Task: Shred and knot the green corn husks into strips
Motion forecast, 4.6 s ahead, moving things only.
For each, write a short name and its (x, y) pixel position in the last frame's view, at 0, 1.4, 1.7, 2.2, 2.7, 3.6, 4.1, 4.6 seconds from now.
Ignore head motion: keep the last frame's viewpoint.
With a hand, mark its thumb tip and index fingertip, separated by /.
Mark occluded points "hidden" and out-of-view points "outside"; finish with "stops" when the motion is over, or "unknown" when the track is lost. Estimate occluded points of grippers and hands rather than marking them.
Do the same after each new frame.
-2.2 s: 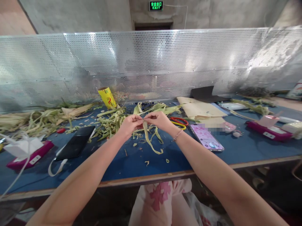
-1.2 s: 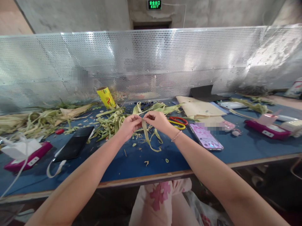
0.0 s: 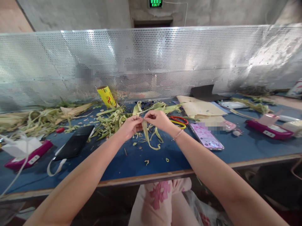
long pale green corn husk strip: (147, 136) (146, 131) (147, 132) (150, 132) (143, 125) (128, 106) (121, 101) (125, 102)
red and yellow scissors: (175, 121) (175, 121) (175, 121) (175, 121) (172, 120) (172, 116) (177, 103) hidden
left hand: (146, 120)/(142, 121) (145, 120)/(145, 121) (146, 120)/(143, 120) (146, 123)/(144, 123) (142, 117)/(142, 118) (127, 111)/(124, 112) (124, 111)/(122, 112) (127, 112)/(124, 113)
right hand: (145, 120)/(144, 120) (145, 119)/(145, 120) (145, 119)/(144, 121) (146, 123)/(145, 123) (177, 121)/(177, 117) (178, 118)/(178, 117) (175, 109)/(176, 107) unknown

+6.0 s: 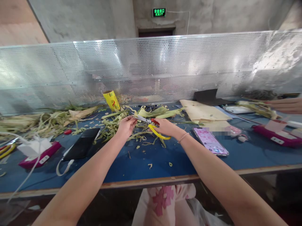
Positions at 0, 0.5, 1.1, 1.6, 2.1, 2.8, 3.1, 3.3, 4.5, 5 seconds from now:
long pale green corn husk strip: (133, 111) (134, 110) (137, 124) (127, 152) stops
red and yellow scissors: (152, 124) (152, 123) (151, 121) (154, 118) (152, 120) (151, 120) (151, 119) (152, 119) (164, 120) (176, 127)
small folded corn husk piece: hidden hidden hidden (131, 115) (129, 112) (129, 113) (129, 112) (130, 112) (135, 115) (146, 120)
left hand: (136, 119)/(133, 118) (137, 118)/(134, 117) (136, 118)/(134, 116) (131, 115)/(129, 114) (129, 112)/(127, 112) (130, 112)/(129, 112) (130, 112)/(129, 112) (130, 112)/(129, 112) (134, 114)/(132, 114) (145, 121)/(141, 121)
right hand: (149, 129)/(155, 126) (149, 128)/(157, 127) (149, 126)/(158, 127) (152, 124)/(157, 121) (149, 128)/(155, 122) (149, 128)/(153, 120) (149, 126)/(154, 121) (150, 125)/(154, 121) (165, 122)/(168, 122) (147, 124)/(146, 119)

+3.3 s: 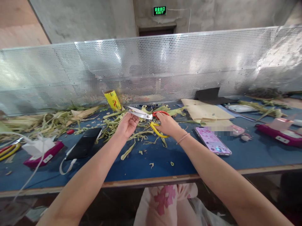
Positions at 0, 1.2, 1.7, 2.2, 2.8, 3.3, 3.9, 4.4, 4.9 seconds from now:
red and yellow scissors: (153, 119) (166, 119) (177, 126) (177, 126) (177, 126) (177, 126) (170, 125) (167, 114) (152, 121)
small folded corn husk piece: (131, 112) (136, 115) (147, 119) (148, 120) (147, 117) (147, 118) (136, 113) (129, 112) (133, 114)
left hand: (131, 112)/(131, 112) (135, 113)/(133, 113) (146, 120)/(142, 121) (148, 120)/(145, 121) (148, 120)/(146, 117) (149, 121)/(148, 119) (137, 114)/(136, 114) (131, 112)/(130, 112) (134, 113)/(133, 114)
right hand: (152, 124)/(155, 120) (166, 122)/(169, 121) (148, 123)/(147, 118) (149, 121)/(147, 122) (148, 119)/(149, 118) (146, 122)/(148, 120) (178, 130)/(176, 128) (169, 120)/(171, 122) (149, 129)/(156, 121)

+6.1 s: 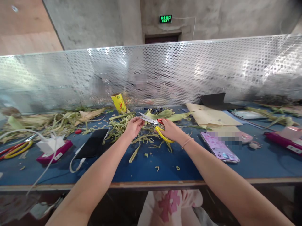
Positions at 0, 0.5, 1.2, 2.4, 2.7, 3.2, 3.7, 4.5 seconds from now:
red and yellow scissors: (158, 124) (157, 123) (159, 123) (186, 128) stops
small folded corn husk piece: (141, 117) (141, 118) (143, 118) (153, 124) (154, 126) (154, 126) (159, 122) (158, 120)
thin corn husk strand: hidden hidden hidden hidden hidden hidden (148, 149) (153, 128)
left hand: (144, 118)/(141, 120) (144, 119)/(142, 120) (145, 119)/(142, 120) (154, 127)/(149, 122) (155, 128)/(149, 124) (155, 128)/(151, 124) (152, 141)/(144, 141) (155, 125)/(151, 123)
right hand: (155, 129)/(160, 124) (155, 129)/(160, 126) (156, 128)/(161, 127) (154, 129)/(150, 124) (153, 128)/(149, 127) (155, 127)/(151, 128) (161, 122)/(158, 123) (158, 120)/(158, 121)

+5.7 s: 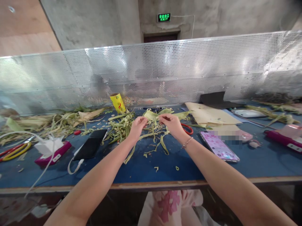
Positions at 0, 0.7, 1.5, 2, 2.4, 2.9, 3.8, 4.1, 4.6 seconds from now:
left hand: (148, 119)/(147, 121) (153, 129)/(154, 123) (154, 125)/(155, 123) (152, 122)/(151, 122) (154, 124)/(153, 121) stops
right hand: (159, 118)/(158, 119) (158, 120)/(157, 120) (157, 121)/(156, 121) (159, 118)/(158, 121) (155, 119)/(156, 124) (155, 121)/(160, 126) (155, 122)/(158, 127) stops

